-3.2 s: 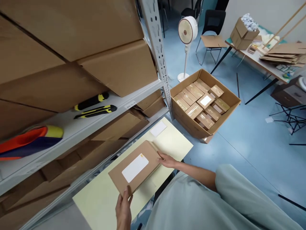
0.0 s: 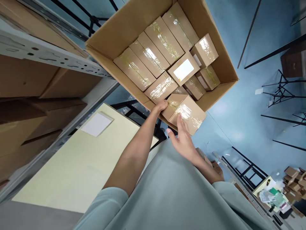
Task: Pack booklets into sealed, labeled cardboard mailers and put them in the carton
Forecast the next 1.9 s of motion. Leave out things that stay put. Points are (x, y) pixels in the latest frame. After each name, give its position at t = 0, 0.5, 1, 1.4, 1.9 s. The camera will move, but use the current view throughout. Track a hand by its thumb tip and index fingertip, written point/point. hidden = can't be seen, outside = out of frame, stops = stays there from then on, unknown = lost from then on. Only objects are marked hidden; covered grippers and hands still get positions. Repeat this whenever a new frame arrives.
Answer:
sealed brown cardboard mailer with white label: (184, 113) (181, 109) (178, 109) (178, 110) (179, 102)
left hand: (167, 101)/(169, 103) (170, 101)/(167, 103) (175, 102)/(169, 101) (176, 102)/(168, 104) (177, 96)/(166, 98)
right hand: (166, 130)/(176, 114) (175, 123)/(171, 112) (174, 121)/(182, 102) (174, 122)/(180, 102) (176, 116)/(181, 96)

